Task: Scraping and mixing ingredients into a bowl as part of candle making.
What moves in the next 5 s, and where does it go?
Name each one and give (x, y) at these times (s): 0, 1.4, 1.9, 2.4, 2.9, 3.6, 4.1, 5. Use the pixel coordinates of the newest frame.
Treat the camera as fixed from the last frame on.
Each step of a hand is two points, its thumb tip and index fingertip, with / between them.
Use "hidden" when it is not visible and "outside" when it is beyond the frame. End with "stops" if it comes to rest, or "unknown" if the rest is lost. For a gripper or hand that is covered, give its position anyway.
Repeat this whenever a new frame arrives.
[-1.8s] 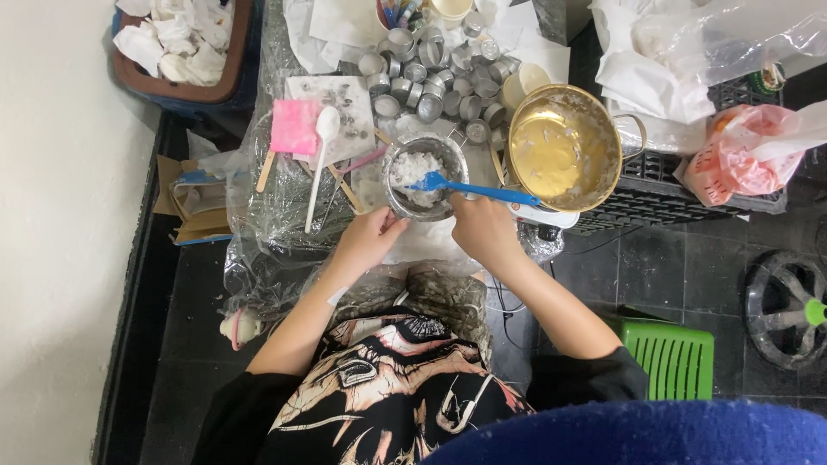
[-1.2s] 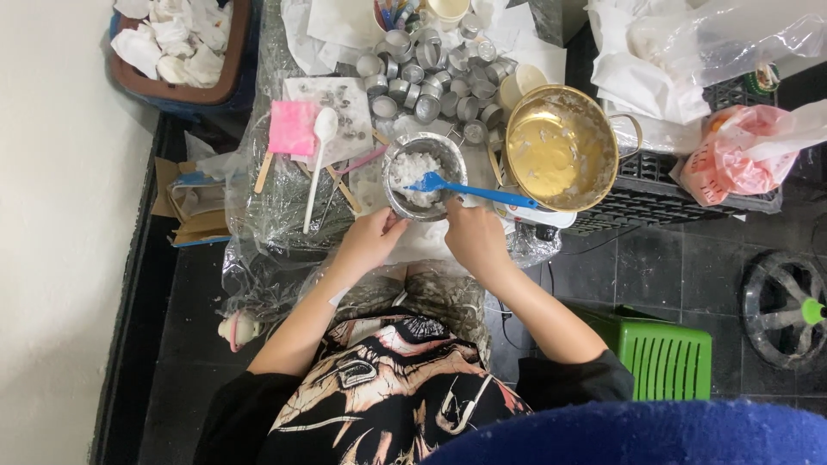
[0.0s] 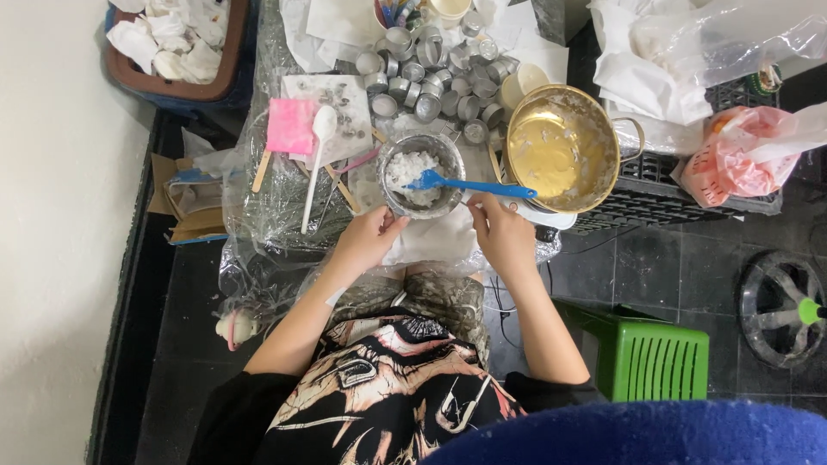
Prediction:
blue spatula: (465, 186) (423, 191) (364, 196) (350, 190) (354, 190) (359, 196) (365, 200) (385, 203)
thin metal stick: (465, 203) hidden hidden hidden (440, 207) hidden hidden (445, 187)
left hand: (407, 221)/(389, 232) (413, 215)/(399, 164) (375, 199)/(366, 188) (367, 187)/(354, 211) (371, 186)/(356, 210) (372, 195)/(361, 217) (376, 198)/(375, 180) (387, 211)/(391, 199)
right hand: (472, 208)/(473, 203) (433, 202)/(426, 169) (456, 180)/(457, 176) (469, 186)/(458, 185) (465, 208)/(458, 208) (437, 193)/(468, 202) (435, 199)/(475, 212) (451, 193)/(450, 186)

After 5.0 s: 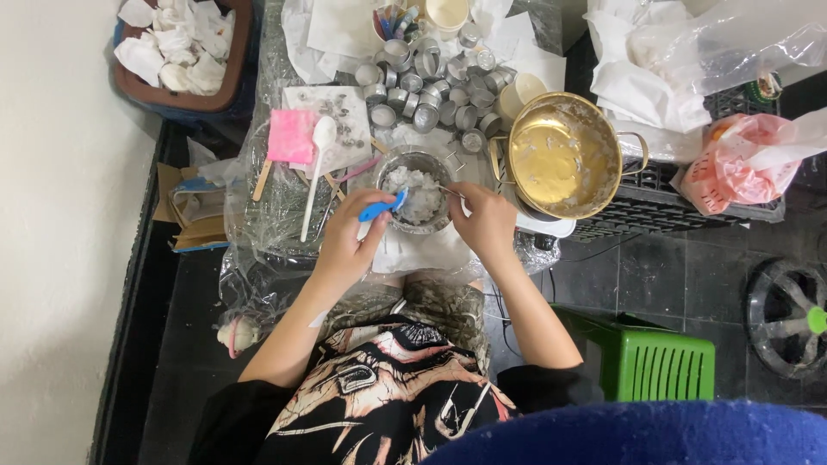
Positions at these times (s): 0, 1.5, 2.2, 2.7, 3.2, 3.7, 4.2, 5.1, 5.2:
blue spatula: (384, 207) (450, 206) (477, 178) (467, 192) (441, 221) (451, 211) (482, 198) (477, 227) (477, 227)
small steel bowl: (416, 190) (416, 190) (416, 190) (416, 190) (431, 186) stops
left hand: (386, 214)/(391, 202) (427, 182)/(434, 173) (343, 173)/(330, 167) (391, 236)/(372, 236) (405, 230)/(389, 234) (411, 227)/(398, 235) (410, 232)/(395, 236) stops
right hand: (451, 196)/(449, 189) (441, 202)/(436, 180) (493, 168)/(496, 166) (479, 181)/(488, 179) (442, 215)/(454, 227) (457, 209)/(464, 228) (482, 187)/(486, 197) (493, 210)/(480, 214) (497, 213)/(484, 219)

